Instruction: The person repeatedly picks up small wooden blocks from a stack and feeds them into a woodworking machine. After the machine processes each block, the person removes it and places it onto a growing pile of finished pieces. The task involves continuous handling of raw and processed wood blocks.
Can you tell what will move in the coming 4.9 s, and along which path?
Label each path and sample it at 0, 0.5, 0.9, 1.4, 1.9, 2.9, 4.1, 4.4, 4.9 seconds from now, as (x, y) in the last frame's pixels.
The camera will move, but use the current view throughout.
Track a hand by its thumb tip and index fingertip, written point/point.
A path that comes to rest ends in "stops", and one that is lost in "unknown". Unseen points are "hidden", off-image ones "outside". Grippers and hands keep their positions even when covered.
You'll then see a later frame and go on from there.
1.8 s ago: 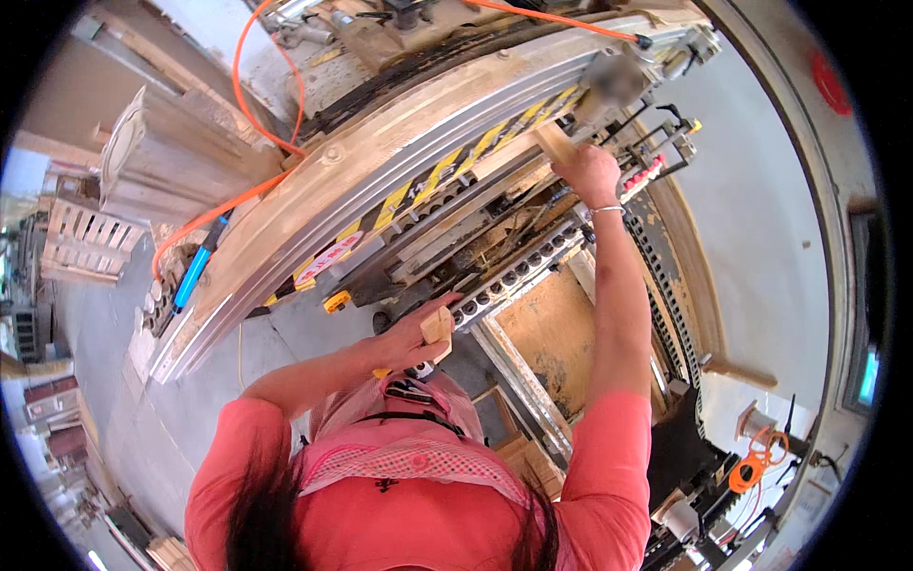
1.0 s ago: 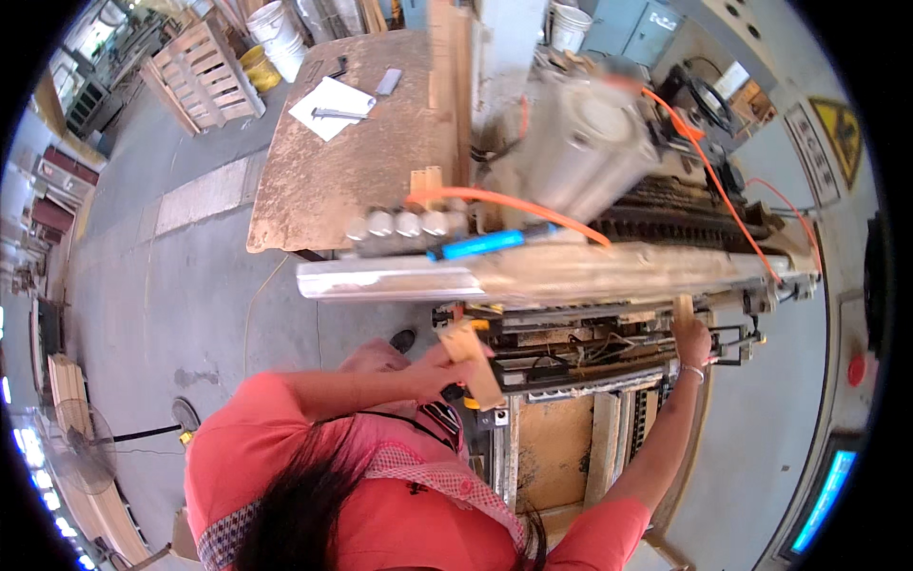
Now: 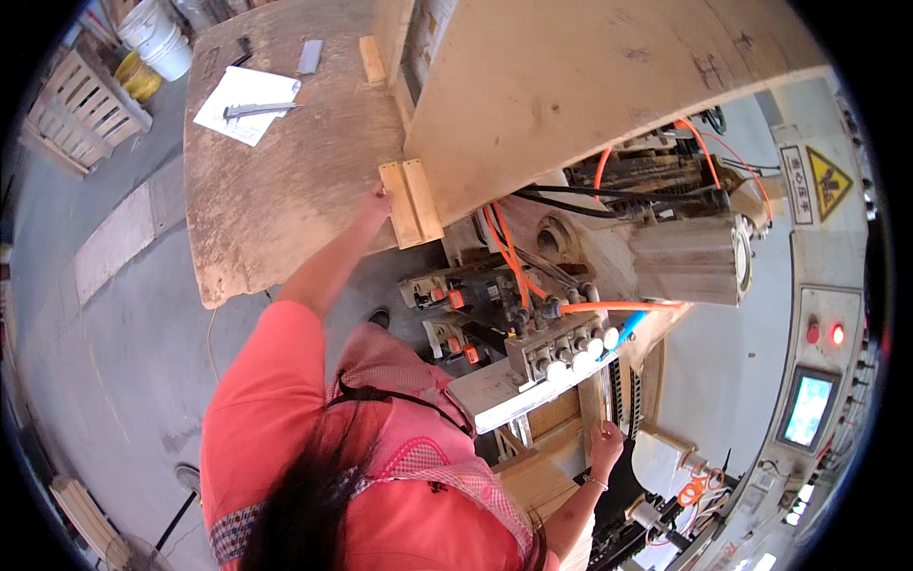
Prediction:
small wooden block: (399, 204) (429, 207) (429, 207) hidden hidden hidden hidden hidden hidden
small wooden block: (683, 300) (683, 300) (683, 300) (669, 272) (669, 266) (662, 260) (676, 282) stops
left hand: (391, 192)/(390, 183) (383, 210)/(380, 204) (496, 356)/(501, 347) (553, 367)/(559, 350) (550, 368)/(557, 351) (552, 369)/(556, 352) (556, 349)/(566, 330) stops
right hand: (595, 428)/(604, 425) (614, 415)/(619, 412) (659, 334)/(665, 333) (648, 278)/(661, 276) (651, 275)/(663, 274) (653, 273)/(661, 273) (518, 487)/(526, 490) (457, 542)/(468, 552) (447, 540)/(458, 553)

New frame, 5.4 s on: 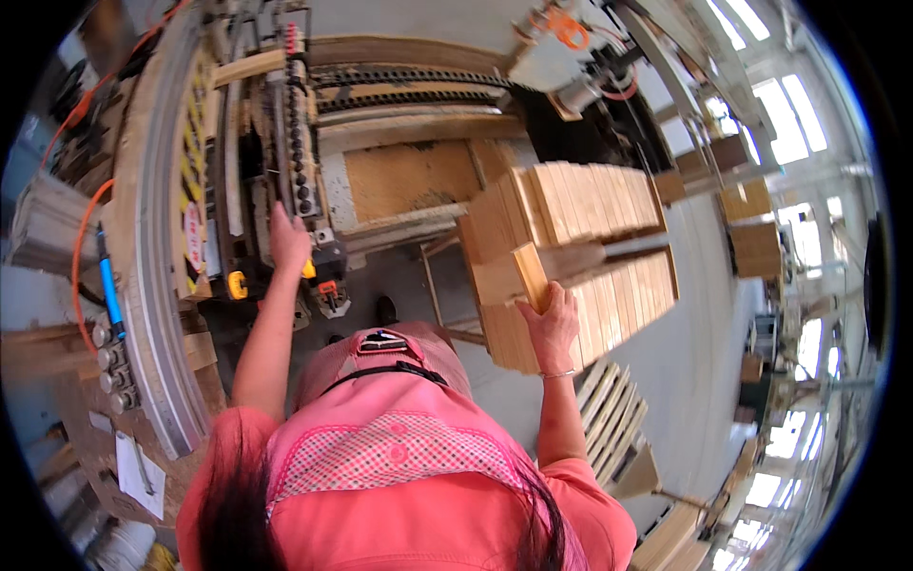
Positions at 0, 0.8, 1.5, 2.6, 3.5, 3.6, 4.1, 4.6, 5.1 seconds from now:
small wooden block: (250, 66) (250, 66) (256, 119) (289, 188) (286, 185) (286, 185) (280, 217) (216, 392) (181, 361)
small wooden block: (532, 278) (257, 64) (260, 103) (242, 77) (239, 79) (239, 77) (242, 77) (255, 65) (345, 127)
left hand: (297, 216)/(278, 201) (307, 236)/(288, 219) (276, 157)/(261, 152) (298, 203)/(295, 195) (298, 202)/(294, 195) (299, 202)/(295, 194) (290, 226)/(286, 221) (233, 387)/(224, 383) (178, 363)/(174, 362)
right hand: (524, 304)/(549, 288) (282, 82)/(284, 61) (298, 117)/(289, 107) (258, 87)/(267, 70) (252, 87)/(260, 74) (252, 86)/(261, 74) (253, 85)/(261, 69) (262, 72)/(262, 55) (373, 142)/(370, 126)

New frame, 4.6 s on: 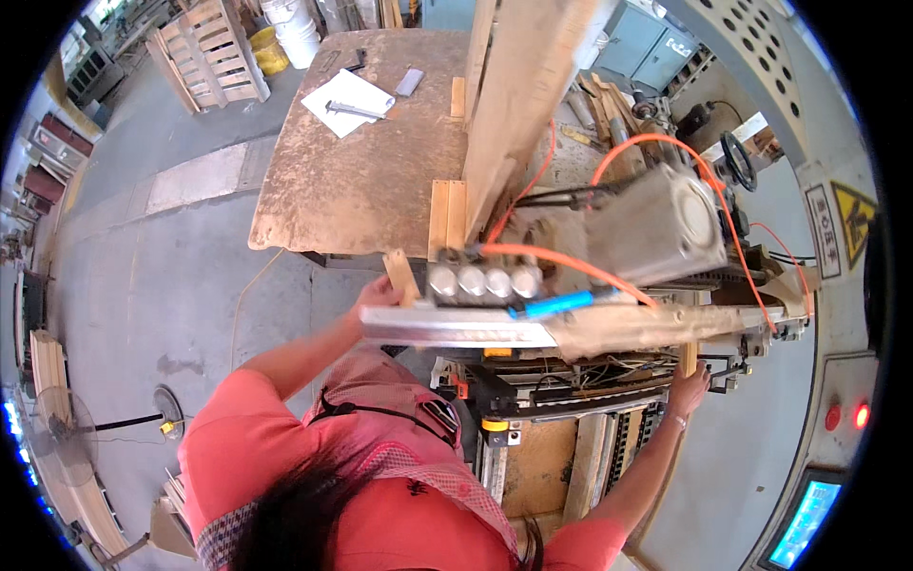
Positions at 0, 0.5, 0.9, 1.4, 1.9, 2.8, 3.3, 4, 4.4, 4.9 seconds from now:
small wooden block: (404, 280) (439, 221) (442, 222) (442, 219) hidden hidden hidden hidden hidden hidden
small wooden block: (689, 358) (608, 453) (608, 453) (608, 453) (684, 356) (670, 339) stops
left hand: (402, 289)/(408, 278) (437, 213)/(439, 205) (438, 216)/(438, 207) (417, 276)/(421, 271) (543, 417)/(562, 403) (538, 411)/(560, 400) stops
right hand: (681, 366)/(696, 365) (587, 477)/(602, 475) (557, 504)/(568, 508) (602, 476)/(612, 479) (678, 378)/(692, 376) (664, 367)/(673, 367) (664, 361)/(676, 366) stops

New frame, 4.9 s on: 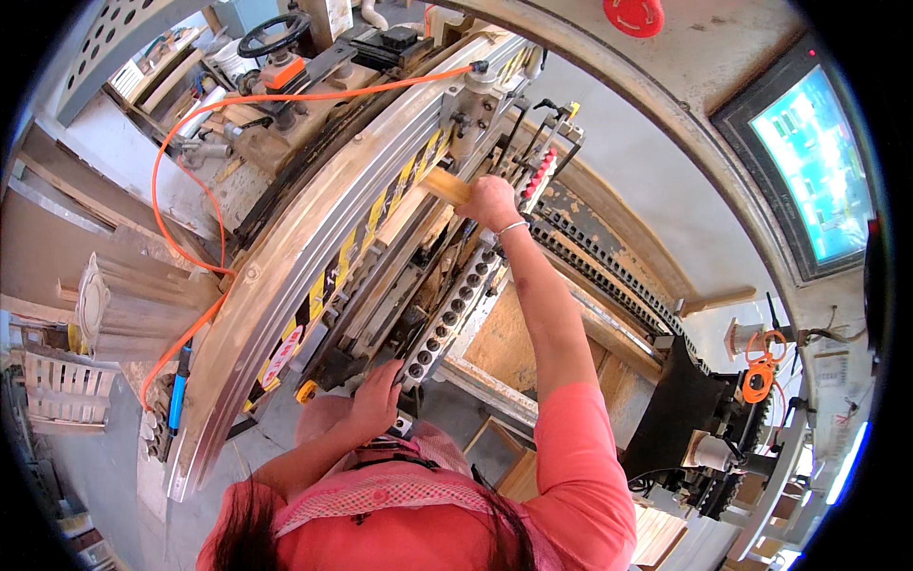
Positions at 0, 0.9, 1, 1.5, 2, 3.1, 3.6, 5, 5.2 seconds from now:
small wooden block: (449, 187) (448, 187) (454, 191) (466, 195) (466, 195) (466, 195) (466, 195) (392, 386) (391, 400)
small wooden block: hidden hidden hidden outside outside (490, 466) (470, 203) (466, 188) (457, 189)
left hand: (397, 387)/(400, 361) (394, 380)/(396, 357) (398, 376)/(401, 354) (403, 359)/(411, 338) (401, 351)/(409, 332) (405, 370)/(410, 349) (397, 383)/(400, 358) (405, 400)/(391, 380) (409, 404)/(394, 386)
right hand: (459, 211)/(477, 200) (452, 203)/(467, 177) (452, 212)/(473, 187) (435, 520)/(446, 520) outside (494, 469)/(521, 460) (485, 226)/(502, 208) (490, 222)/(505, 200) (477, 213)/(489, 195)

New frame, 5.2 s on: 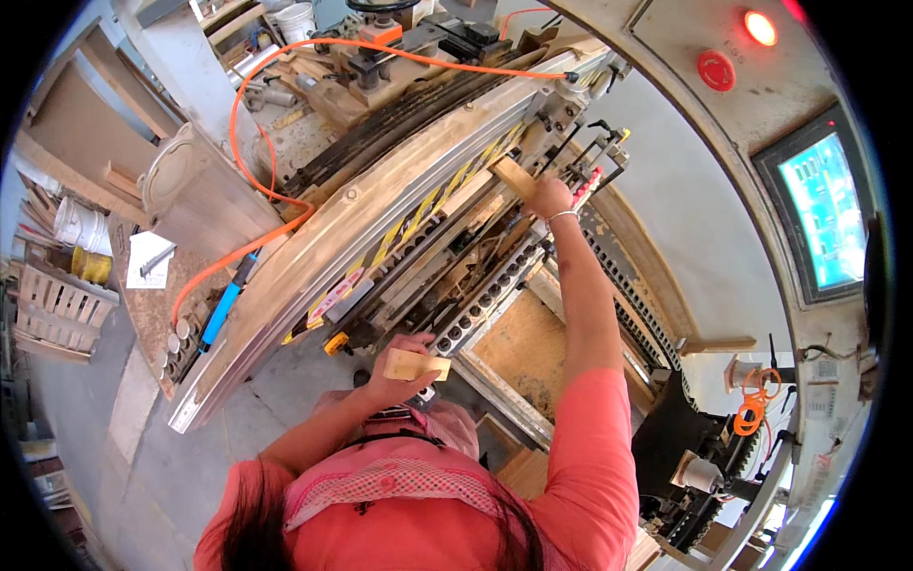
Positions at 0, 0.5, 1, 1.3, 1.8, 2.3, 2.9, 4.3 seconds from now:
small wooden block: (417, 367) (415, 366) (413, 366) (412, 367) (412, 367) (413, 367) (413, 369) (262, 366)
small wooden block: (518, 180) (515, 178) (513, 179) (513, 178) (512, 176) (511, 177) (511, 176) (535, 201)
left hand: (436, 373)/(427, 351) (433, 368)/(430, 354) (434, 369)/(429, 355) (433, 368)/(430, 356) (433, 368)/(430, 356) (433, 368)/(430, 355) (431, 368)/(430, 356) (254, 366)/(249, 359)
right hand: (526, 208)/(539, 194) (521, 204)/(537, 193) (518, 206)/(536, 196) (517, 204)/(536, 195) (513, 200)/(530, 192) (511, 200)/(529, 191) (513, 197)/(530, 192) (536, 222)/(551, 211)

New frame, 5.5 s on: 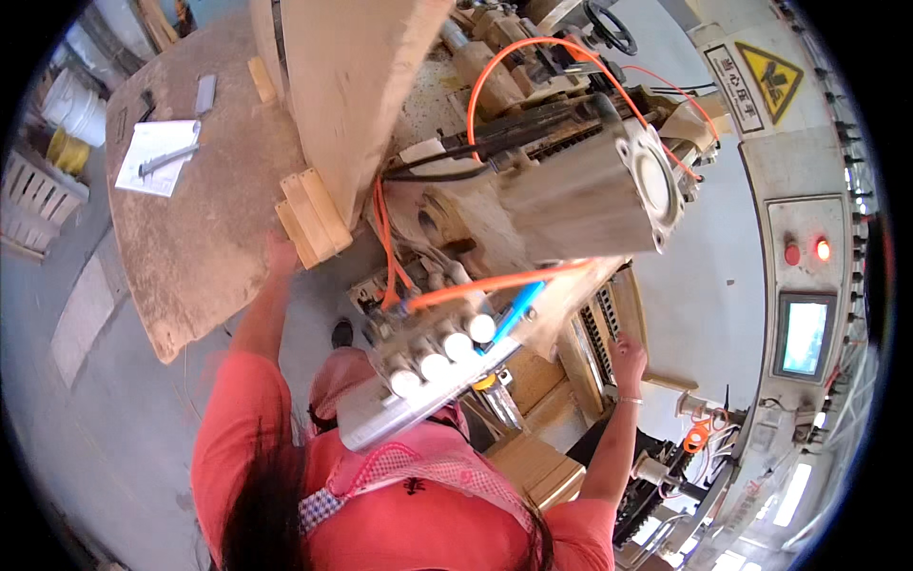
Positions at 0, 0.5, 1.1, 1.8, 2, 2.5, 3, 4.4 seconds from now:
small wooden block: hidden (613, 217) (606, 206) (608, 204) (608, 204) (609, 204) (611, 207) (626, 238)
left hand: (284, 235)/(271, 227) (402, 353)/(403, 341) (493, 354)/(498, 332) (490, 354)/(494, 335) (489, 355)/(494, 335) (488, 355)/(490, 334) (485, 350)/(490, 329) (492, 324)/(502, 302)
right hand: (611, 342)/(619, 336) (599, 229)/(618, 217) (593, 222)/(603, 217) (594, 218)/(605, 217) (594, 217)/(605, 216) (594, 216)/(606, 216) (597, 214)/(612, 210) (464, 546)/(478, 556)

